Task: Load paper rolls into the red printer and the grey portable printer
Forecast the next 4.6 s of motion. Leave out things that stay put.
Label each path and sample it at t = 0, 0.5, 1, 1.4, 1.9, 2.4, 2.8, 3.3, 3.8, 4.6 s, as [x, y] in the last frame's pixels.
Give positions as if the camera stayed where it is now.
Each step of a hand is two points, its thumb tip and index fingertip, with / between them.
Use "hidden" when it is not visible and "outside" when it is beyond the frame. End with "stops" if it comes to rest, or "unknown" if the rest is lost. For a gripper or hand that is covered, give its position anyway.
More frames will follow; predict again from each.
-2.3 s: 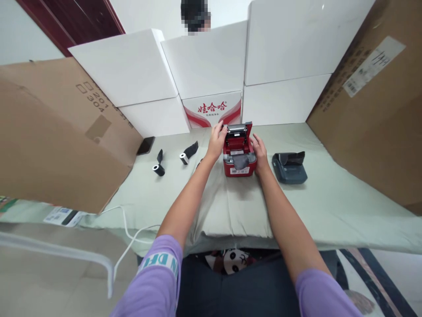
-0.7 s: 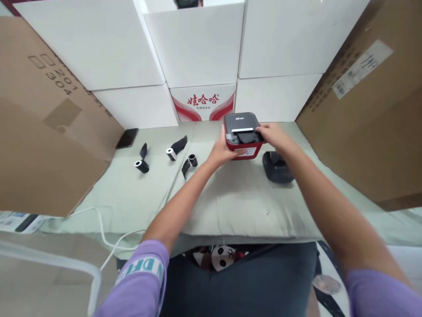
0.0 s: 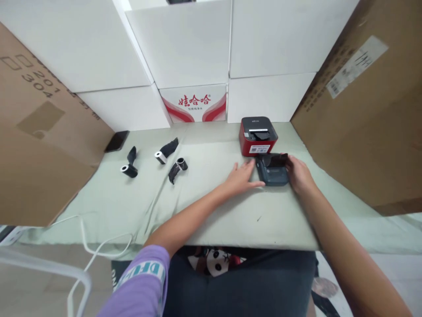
grey portable printer: [273, 170] [218, 166] [214, 166] [214, 167] [212, 164] [213, 164] [212, 164] [210, 164] [209, 166] [212, 161]
black paper roll with long curled tail: hidden hidden hidden hidden [218, 156] [218, 156] [219, 157] [221, 157] [211, 143] [184, 143]
left hand: [266, 182]/[256, 156] [221, 184]/[214, 156] [222, 184]/[211, 158] [221, 183]/[210, 158] [220, 183]/[210, 158] [220, 183]/[209, 158] [220, 183]/[210, 158] [219, 183]/[209, 158] [220, 183]/[211, 159] [217, 180]/[213, 163]
right hand: [286, 153]/[279, 152] [229, 155]/[228, 147] [224, 157]/[228, 147] [226, 162]/[224, 151] [224, 142]/[224, 139] [223, 145]/[227, 145] [223, 158]/[221, 155] [223, 160]/[221, 156] [214, 146]/[216, 133] [179, 145]/[182, 138]

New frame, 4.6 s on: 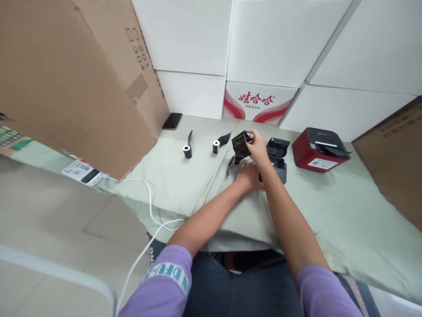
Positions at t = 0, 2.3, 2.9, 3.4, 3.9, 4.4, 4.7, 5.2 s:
black paper roll with long curled tail: [247, 140] [237, 148] stops
white paper roll with black tail: [216, 146] [216, 146] [286, 155] [275, 160] [274, 164] hidden hidden hidden
right hand: [242, 141]/[243, 135] [219, 146]/[212, 144] [294, 156]/[296, 153] [281, 158]/[280, 155] [285, 153]/[278, 149] [279, 160]/[278, 155] stops

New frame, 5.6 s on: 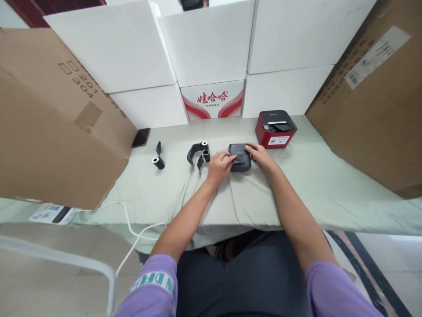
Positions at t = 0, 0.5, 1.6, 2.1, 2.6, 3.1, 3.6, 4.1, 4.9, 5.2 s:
red printer with dark lid: [276, 129] [276, 129] [276, 129] [261, 132] [245, 149] stops
grey portable printer: [239, 158] [239, 157] [298, 161] stops
black paper roll with white ends: hidden hidden hidden hidden hidden [244, 148] [243, 145] [194, 122] [179, 153] [179, 153]
left hand: [230, 161]/[236, 156] [238, 165]/[229, 147] [293, 171]/[279, 147] unknown
right hand: [245, 147]/[243, 144] [246, 149]/[244, 146] [309, 146]/[303, 144] [274, 120]/[267, 125] unknown

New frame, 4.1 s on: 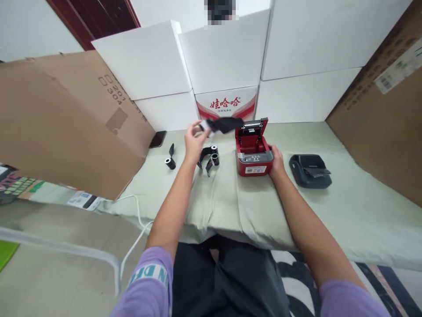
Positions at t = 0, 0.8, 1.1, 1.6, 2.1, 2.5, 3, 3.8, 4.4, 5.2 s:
red printer with dark lid: [253, 155] [252, 154] [252, 154] [253, 153] [253, 153] [253, 153] [251, 141] [250, 156] [250, 156] [254, 155]
black paper roll with white ends: [204, 128] [190, 156] stops
black paper roll with white ends: [170, 163] [170, 163] [169, 161] [171, 161] [172, 158] [176, 158] [254, 165] [253, 143] [252, 148] hidden
left hand: [209, 130]/[202, 124] [188, 159]/[180, 152] [173, 160]/[166, 158] [168, 153]/[168, 156] [168, 150]/[171, 155] [162, 150]/[172, 153] [263, 178]/[264, 164] [253, 146]/[250, 144] [255, 142]/[255, 151] [247, 157]/[252, 152]

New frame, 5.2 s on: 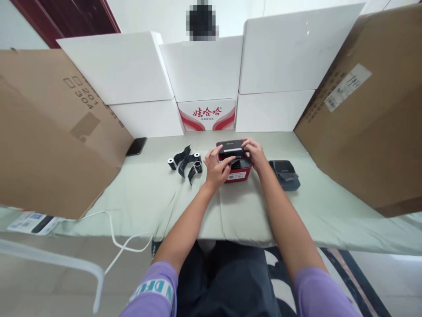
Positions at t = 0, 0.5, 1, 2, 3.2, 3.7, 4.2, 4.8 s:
red printer with dark lid: [235, 161] [233, 162] [235, 162] [265, 145] stops
grey portable printer: [285, 175] [285, 175] [285, 175] [285, 175] [233, 173] stops
left hand: [228, 163]/[233, 158] [219, 155]/[217, 143] [233, 171]/[218, 146] [270, 171]/[254, 148] [229, 189]/[223, 168] stops
right hand: [244, 143]/[241, 142] [245, 153]/[241, 144] unknown

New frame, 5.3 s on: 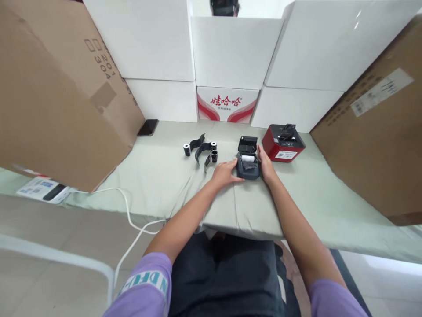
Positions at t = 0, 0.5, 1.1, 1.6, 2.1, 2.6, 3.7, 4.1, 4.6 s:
black paper roll with long curled tail: [213, 146] [213, 146] [213, 146] [213, 146] [213, 146] [213, 146] [212, 147] [232, 132] [259, 150]
white paper roll with black tail: [248, 158] [248, 158] [250, 156] [251, 155] [252, 154] [223, 143] [181, 169] stops
right hand: [260, 150]/[255, 145] [249, 160]/[248, 155] [251, 159]/[250, 154] unknown

